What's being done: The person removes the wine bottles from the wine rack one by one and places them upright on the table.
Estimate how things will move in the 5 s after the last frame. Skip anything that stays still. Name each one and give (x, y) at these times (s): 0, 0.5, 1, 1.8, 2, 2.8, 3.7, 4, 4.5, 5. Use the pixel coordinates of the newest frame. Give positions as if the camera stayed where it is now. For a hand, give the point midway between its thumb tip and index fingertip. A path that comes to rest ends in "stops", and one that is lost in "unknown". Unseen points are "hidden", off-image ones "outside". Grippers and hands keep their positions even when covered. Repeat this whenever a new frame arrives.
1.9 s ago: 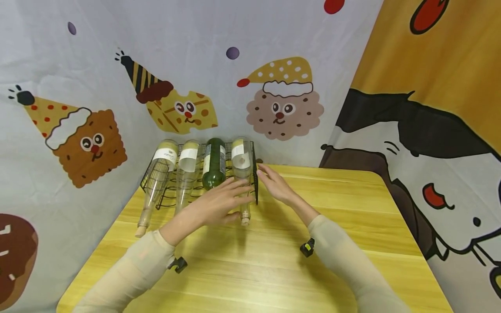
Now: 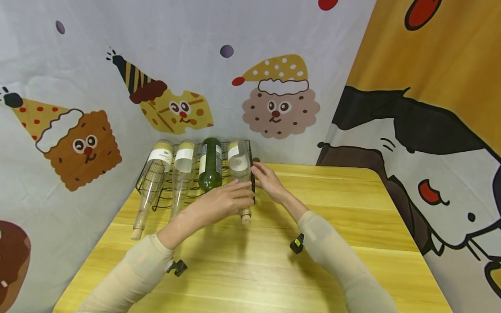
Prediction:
clear glass wine bottle with cork: (240, 170) (240, 167) (239, 161) (239, 158) (239, 161) (234, 171) (238, 201) (240, 209) (241, 220) (240, 222)
left hand: (249, 209) (248, 197) (244, 184) (236, 173) (234, 172) (233, 169) (240, 186) (243, 190) (247, 195) (247, 189)

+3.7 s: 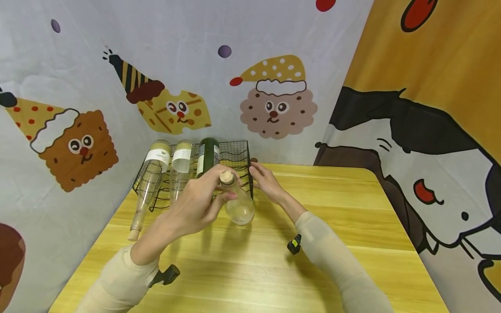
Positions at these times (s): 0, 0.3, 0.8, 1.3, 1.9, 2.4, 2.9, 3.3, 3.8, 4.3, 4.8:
clear glass wine bottle with cork: (237, 201) (239, 209) (239, 220) stops
left hand: (239, 186) (242, 190) (245, 195) (246, 189) (243, 192) (244, 191) (244, 187) (240, 185) (217, 184) (172, 167) (137, 158)

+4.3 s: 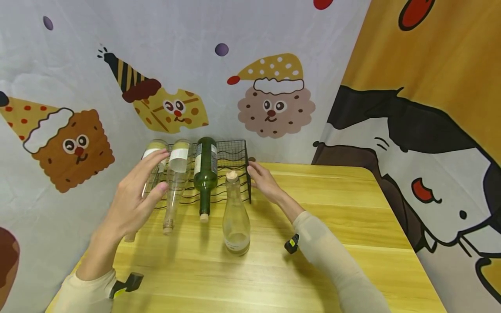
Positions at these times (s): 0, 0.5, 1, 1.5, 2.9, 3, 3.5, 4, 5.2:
left hand: (168, 167) (133, 158) (122, 160) (125, 166) (131, 176) stops

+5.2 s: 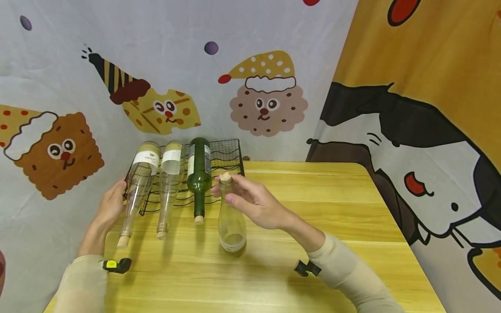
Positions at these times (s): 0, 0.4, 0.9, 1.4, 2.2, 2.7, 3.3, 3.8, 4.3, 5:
clear glass wine bottle with cork: (231, 223) (231, 224) (232, 223) (243, 220) (283, 196) (312, 178) (338, 166) (352, 161) (357, 159) (359, 159)
right hand: (220, 189) (222, 191) (222, 192) (234, 186) (286, 160) (322, 139) (356, 122) (372, 116) (379, 116) (381, 117)

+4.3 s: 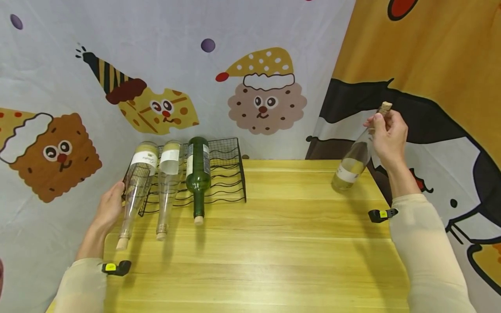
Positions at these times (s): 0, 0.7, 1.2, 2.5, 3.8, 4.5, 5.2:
right hand: (379, 113) (382, 114) (382, 116) (380, 118) (339, 141) (281, 155) (253, 159)

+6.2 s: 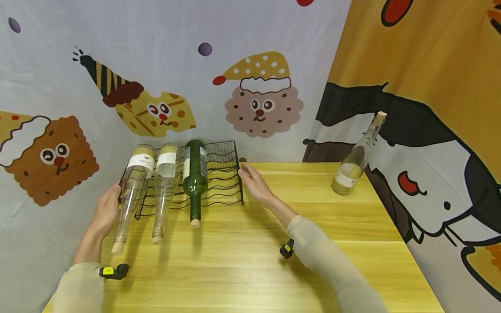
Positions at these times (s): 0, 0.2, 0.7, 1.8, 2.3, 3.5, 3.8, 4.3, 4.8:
left hand: (116, 184) (116, 184) (117, 183) (108, 179) (110, 172) (173, 182) (187, 191) (196, 202) (197, 207)

